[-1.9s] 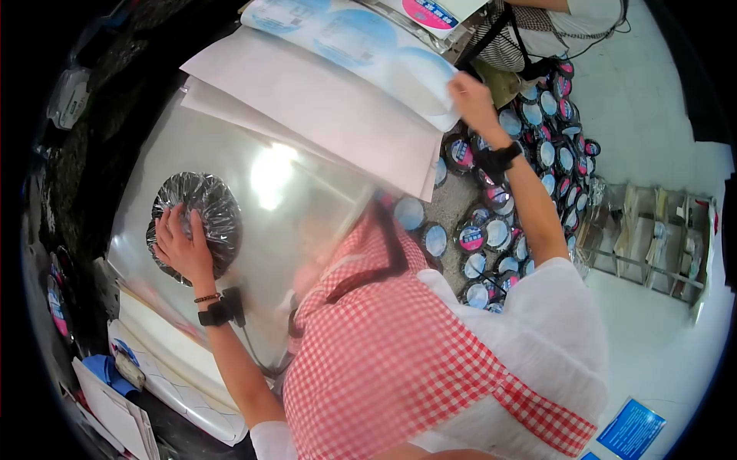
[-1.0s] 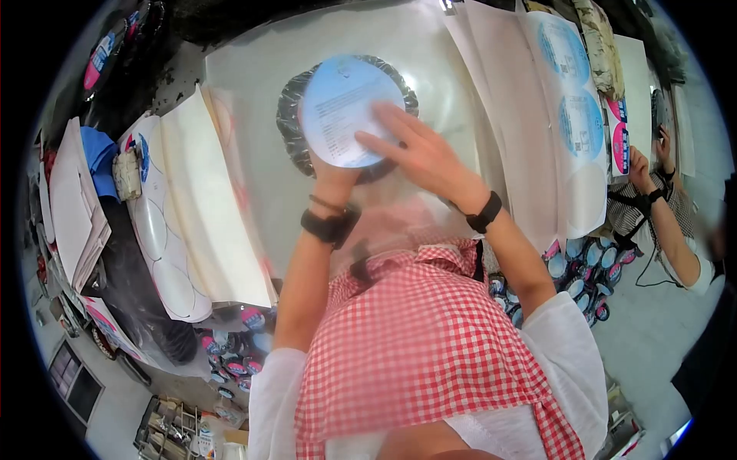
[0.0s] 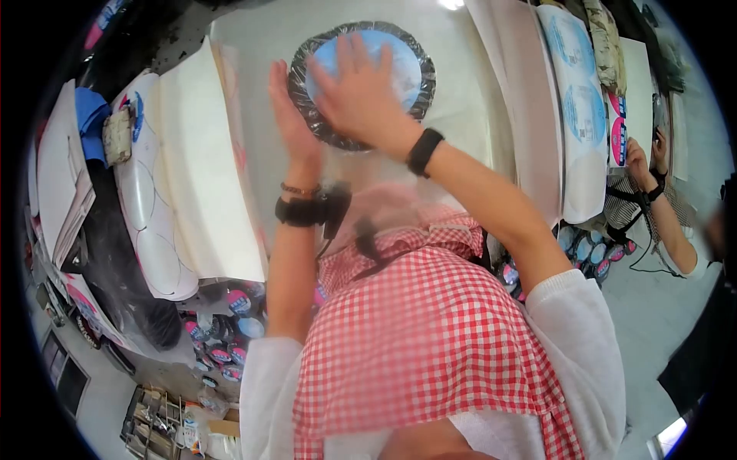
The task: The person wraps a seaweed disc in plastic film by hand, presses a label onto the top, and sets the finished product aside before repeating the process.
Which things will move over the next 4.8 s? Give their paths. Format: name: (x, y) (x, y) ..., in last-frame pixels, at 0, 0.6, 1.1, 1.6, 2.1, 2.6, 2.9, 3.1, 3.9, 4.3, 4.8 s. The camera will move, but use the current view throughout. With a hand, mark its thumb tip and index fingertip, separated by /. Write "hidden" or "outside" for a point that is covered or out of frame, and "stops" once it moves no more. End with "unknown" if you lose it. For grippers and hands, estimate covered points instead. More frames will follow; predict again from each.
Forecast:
dark round seaweed disc: (362, 85) (374, 39) (390, 78) (392, 79) (373, 77) (362, 79) (345, 74) hidden hidden hidden hidden
dark round seaweed disc: hidden hidden hidden hidden hidden hidden hidden hidden outside (399, 68) (370, 94)
round pink and blue label: (131, 118) (131, 118) (127, 108) (78, 142) (344, 52) (369, 63) (350, 67) hidden hidden hidden hidden
left hand: (269, 88)/(275, 63) (251, 88)/(252, 80) (145, 117)/(142, 118) (74, 183)/(65, 175) (351, 109)/(359, 74) (397, 98)/(392, 59) (286, 87)/(269, 61) (117, 388)/(50, 330) (126, 165)/(150, 71) (366, 79)/(316, 49) (336, 88)/(311, 87)
right hand: (320, 92)/(319, 58) (400, 110)/(398, 66) (371, 95)/(377, 48) (432, 104)/(458, 63) (417, 97)/(437, 57) (417, 96)/(436, 60) (419, 90)/(436, 47) outside outside (468, 104)/(487, 81) (421, 77)/(437, 66)

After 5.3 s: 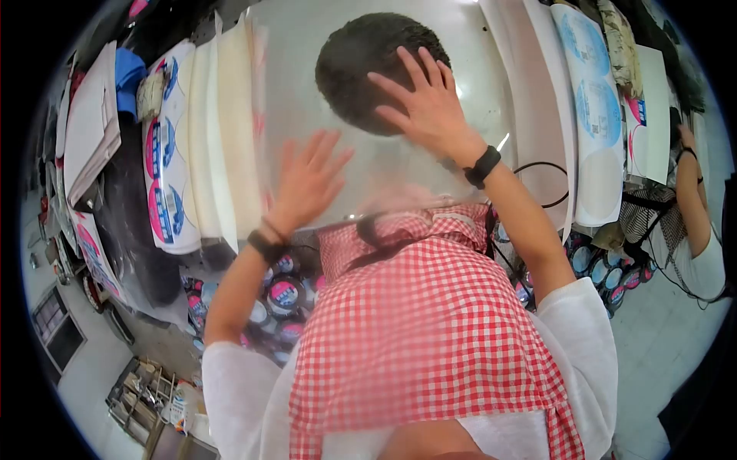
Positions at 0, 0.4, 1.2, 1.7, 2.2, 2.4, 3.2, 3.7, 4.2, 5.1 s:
clear plastic film sheet: (380, 98) (380, 98) (386, 112) (390, 86) (384, 74) (378, 71) (379, 64) (379, 75) (380, 76) (383, 71)
left hand: (338, 168)/(343, 135) (332, 202)/(323, 194) (337, 123)/(333, 118) (392, 92)/(374, 61) (390, 85)/(377, 52) (378, 77)/(378, 52) (381, 57)/(369, 37) (385, 75)/(373, 41) (387, 49)/(403, 30) (403, 56)/(407, 47)
right hand: (382, 108)/(373, 76) (385, 114)/(377, 83) (389, 119)/(377, 97) (452, 94)/(451, 51) (384, 92)/(394, 57) (397, 81)/(407, 46) (381, 66)/(388, 25) (378, 68)/(373, 38) (407, 79)/(422, 36) (581, 128)/(588, 120)

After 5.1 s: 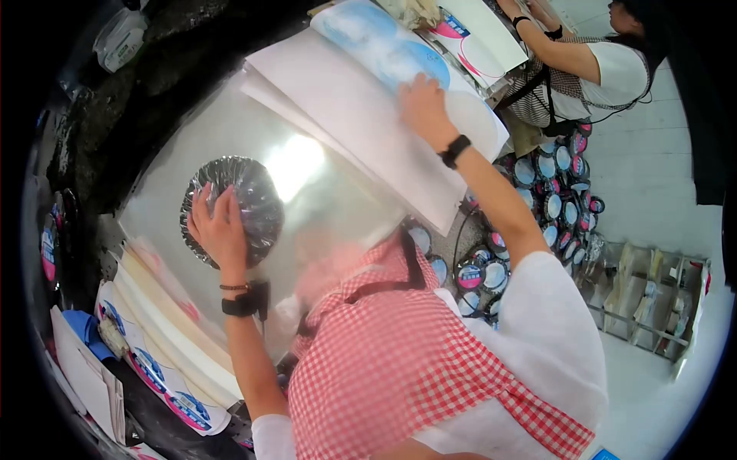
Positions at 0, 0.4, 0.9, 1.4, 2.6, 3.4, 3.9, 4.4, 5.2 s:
dark round seaweed disc: (233, 213) (233, 213) (233, 213) (233, 213) (229, 219) (239, 230) (237, 233) (228, 226) (201, 233)
round light blue label: (415, 67) (411, 68) (488, 41) (217, 217) (218, 224) hidden hidden hidden hidden
round pink and blue label: (190, 409) (190, 409) (190, 409) (190, 409) (190, 409) (189, 408) (179, 411) (123, 386) (195, 232)
clear plastic film sheet: (233, 213) (233, 213) (233, 213) (233, 213) (229, 219) (239, 230) (237, 233) (228, 226) (201, 233)
left hand: (230, 199)/(228, 188) (230, 200)/(225, 187) (229, 199)/(197, 186) (248, 222)/(233, 208) (188, 270)/(172, 260) (204, 396)/(193, 400) (188, 419)/(188, 415) (179, 367)/(166, 370) (176, 269)/(167, 252)
right hand: (409, 103)/(408, 91) (410, 89)/(416, 81) (476, 55)/(469, 42) (263, 216)/(228, 218) (254, 242)/(229, 210) (245, 240)/(219, 211) (245, 238)/(218, 213) (249, 217)/(239, 178) (242, 209)/(223, 178)

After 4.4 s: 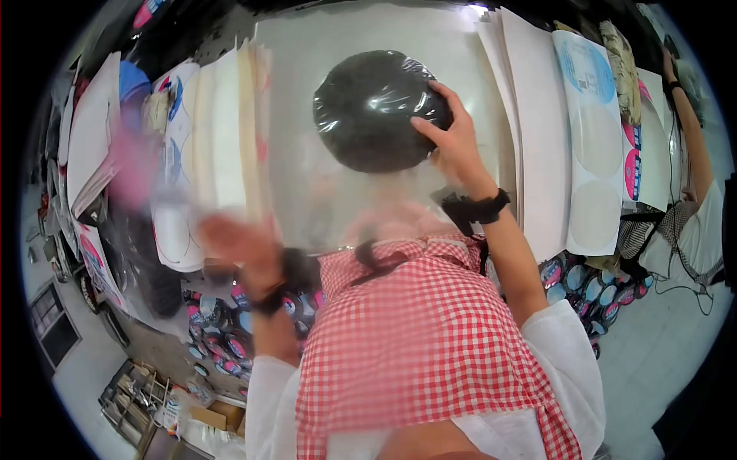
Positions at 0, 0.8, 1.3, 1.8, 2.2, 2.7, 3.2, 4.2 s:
dark round seaweed disc: (382, 112) (361, 94) hidden hidden hidden hidden hidden hidden
dark round seaweed disc: hidden hidden outside outside (389, 123) (391, 123) stops
round pink and blue label: (134, 164) (362, 87) hidden hidden hidden hidden hidden hidden
clear plastic film sheet: (382, 112) (361, 94) hidden hidden hidden hidden hidden hidden
left hand: (219, 192)/(200, 184) (307, 100)/(304, 79) outside outside (350, 146)/(345, 131) (352, 144)/(336, 125) (336, 154)/(319, 124) (337, 221)/(333, 199)
right hand: (413, 122)/(428, 85) (425, 112)/(425, 72) (402, 113)/(394, 80) (432, 98)/(425, 74) (420, 144)/(422, 123) (458, 109)/(459, 106) (387, 160)/(379, 133) (604, 155)/(596, 147)

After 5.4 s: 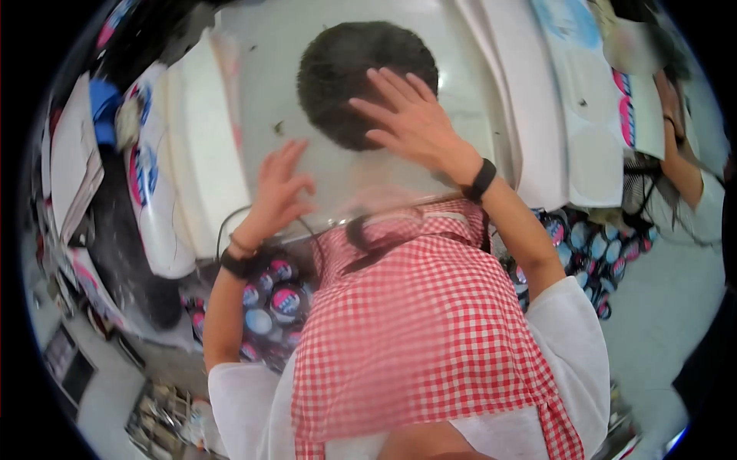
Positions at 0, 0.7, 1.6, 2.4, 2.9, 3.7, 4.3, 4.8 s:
dark round seaweed disc: (367, 85) (369, 75) (369, 75) (362, 71) stops
clear plastic film sheet: (367, 98) (368, 108) (372, 79) (362, 65) (363, 56) (360, 75) stops
left hand: (314, 204)/(305, 190) (316, 146)/(307, 144) (377, 87)/(359, 55) (364, 86)/(358, 61) (352, 58)/(350, 37) (366, 46)/(360, 19) (381, 56)/(381, 52) (379, 55)/(381, 48)
right hand: (373, 129)/(357, 98) (377, 137)/(369, 118) (408, 118)/(414, 80) (365, 78)/(385, 52) (361, 56)/(372, 27) (363, 64)/(360, 39) (536, 23)/(542, 19) (551, 31)/(555, 27)

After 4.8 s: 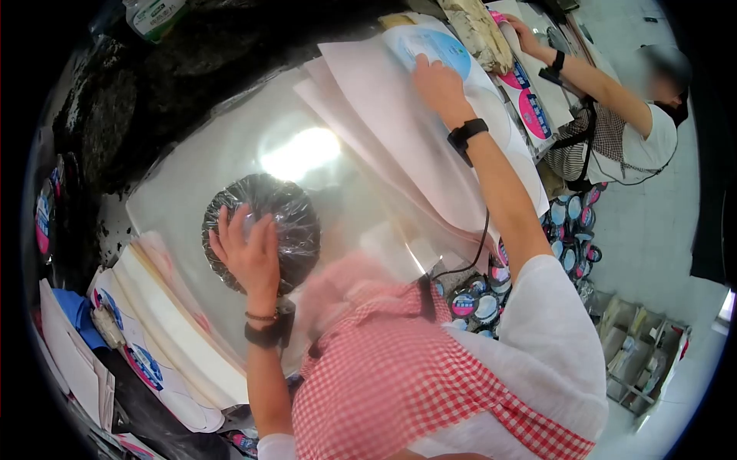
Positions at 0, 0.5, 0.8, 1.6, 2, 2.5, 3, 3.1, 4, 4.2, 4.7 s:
dark round seaweed disc: (261, 235) (261, 235) (261, 235) (261, 235) (265, 244) (269, 249) (274, 237) (274, 237) (274, 237) (274, 237) (260, 243)
round light blue label: (433, 54) (467, 70) (250, 245) (253, 251) (255, 263) hidden hidden hidden hidden hidden hidden
round pink and blue label: (144, 366) (144, 366) (144, 366) (144, 366) (144, 366) (144, 366) (139, 364) (138, 364) (134, 366) (135, 433) (248, 261)
clear plastic film sheet: (261, 235) (261, 235) (261, 235) (261, 235) (265, 244) (269, 249) (274, 237) (274, 237) (274, 237) (274, 237) (260, 243)
left hand: (269, 224)/(267, 217) (261, 226)/(245, 215) (264, 237)/(248, 219) (204, 286)/(187, 255) (199, 300)/(186, 273) (167, 344)/(162, 343) (153, 358)/(147, 359) (150, 361)/(144, 361) (136, 391)/(137, 386) (158, 458)/(154, 454) (272, 288)/(260, 268)
right hand: (420, 75)/(423, 68) (418, 139)/(424, 112) (300, 256)/(266, 251) (239, 265)/(220, 239) (284, 311)/(256, 282) (293, 298)/(261, 292) (251, 269)/(227, 239) (251, 269)/(226, 239) (250, 270)/(227, 237) (307, 226)/(302, 178) (293, 234)/(284, 197)

